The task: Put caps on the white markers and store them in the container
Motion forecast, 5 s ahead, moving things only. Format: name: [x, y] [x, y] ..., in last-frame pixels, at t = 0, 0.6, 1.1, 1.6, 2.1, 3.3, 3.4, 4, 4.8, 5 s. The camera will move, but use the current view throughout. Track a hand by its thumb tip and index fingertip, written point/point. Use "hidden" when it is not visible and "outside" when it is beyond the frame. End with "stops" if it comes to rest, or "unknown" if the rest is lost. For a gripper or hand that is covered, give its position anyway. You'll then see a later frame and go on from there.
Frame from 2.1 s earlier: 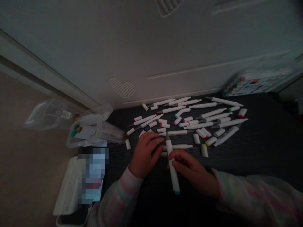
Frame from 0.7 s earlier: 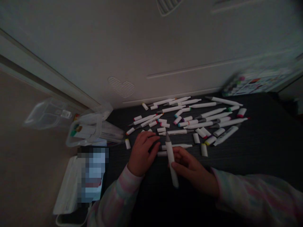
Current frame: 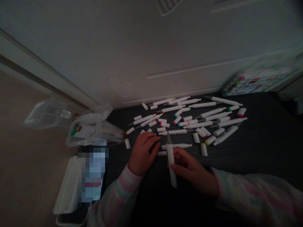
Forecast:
left hand: [158, 144]/[161, 139] [158, 144]/[161, 139] [154, 141]/[156, 136] [149, 140]/[150, 133] [151, 142]/[152, 135] [154, 143]/[155, 137] stops

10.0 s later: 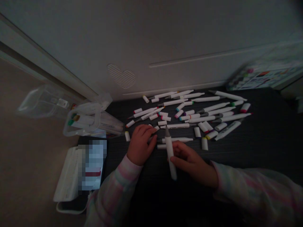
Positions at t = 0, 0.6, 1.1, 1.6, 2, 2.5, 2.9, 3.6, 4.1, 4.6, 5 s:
white marker with teal end: [170, 153] [171, 154] [171, 153] [173, 150] [175, 146] [173, 148] [173, 149] [173, 149] [173, 149] [172, 151] [171, 152]
white cap with purple end: [157, 128] [157, 129] [156, 130] [155, 128] [156, 128] [155, 129] [156, 130] [156, 134] [156, 136] stops
right hand: [169, 158]/[167, 153] [169, 159]/[168, 155] [169, 158]/[167, 154] [172, 152]/[170, 150] [173, 144]/[172, 143] [173, 148]/[169, 145] [172, 149]/[169, 146] [172, 150]/[169, 147] [172, 150]/[169, 147] [171, 154]/[169, 150] [170, 156]/[169, 152]

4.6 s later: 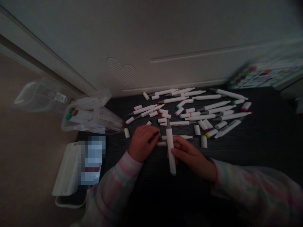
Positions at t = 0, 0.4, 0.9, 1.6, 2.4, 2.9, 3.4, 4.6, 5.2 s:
white marker with teal end: [171, 148] [170, 149] [170, 148] [171, 148] [170, 148] [172, 146] [176, 142] [179, 142] [179, 143]
left hand: [159, 135]/[160, 132] [159, 136]/[160, 132] [159, 136]/[160, 131] [146, 129]/[148, 123] [144, 133]/[146, 126] [147, 134]/[150, 127] [155, 136]/[156, 129] [156, 134]/[157, 130] [155, 134]/[157, 129]
right hand: [170, 150]/[168, 147] [169, 152]/[168, 149] [169, 152]/[168, 148] [169, 150]/[168, 148] [170, 151]/[168, 148] [171, 147]/[168, 145] [176, 139]/[174, 139] [177, 137]/[174, 141] [178, 137]/[176, 140]

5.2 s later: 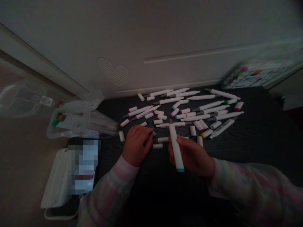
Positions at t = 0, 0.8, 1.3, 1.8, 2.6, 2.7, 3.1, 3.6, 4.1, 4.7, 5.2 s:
white cap with purple end: [153, 134] [143, 131] [150, 131] [157, 130] stops
white cap with green end: hidden [148, 130] hidden hidden [140, 131] [140, 129] [138, 132] [143, 131] stops
white cap with orange end: [124, 123] [124, 123] [124, 123] [124, 123] [124, 123] [124, 123] [124, 123] [124, 123] [127, 122] [132, 129] [136, 129]
left hand: [151, 136]/[153, 131] [146, 133]/[145, 129] [148, 136]/[151, 132] [146, 134]/[149, 128] [139, 134]/[140, 130] [138, 133]/[139, 129] [140, 133]/[142, 128] [144, 134]/[144, 130] [131, 128]/[130, 118] [132, 132]/[132, 122] [138, 133]/[140, 124]
right hand: [175, 140]/[172, 142] [171, 145]/[169, 145] stops

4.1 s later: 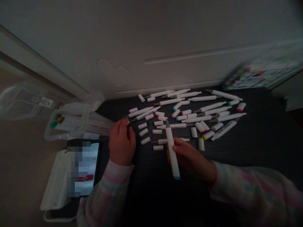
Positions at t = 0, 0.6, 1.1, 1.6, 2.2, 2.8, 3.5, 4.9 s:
white cap with orange end: [127, 123] [132, 130] [137, 131] [135, 130] [135, 130] hidden hidden hidden
left hand: [131, 129]/[130, 119] [133, 133]/[132, 123] [139, 134]/[140, 125] [132, 128]/[134, 127] [140, 131]/[138, 125] [153, 122]/[156, 117] [158, 116]/[162, 114] [159, 118]/[161, 113]

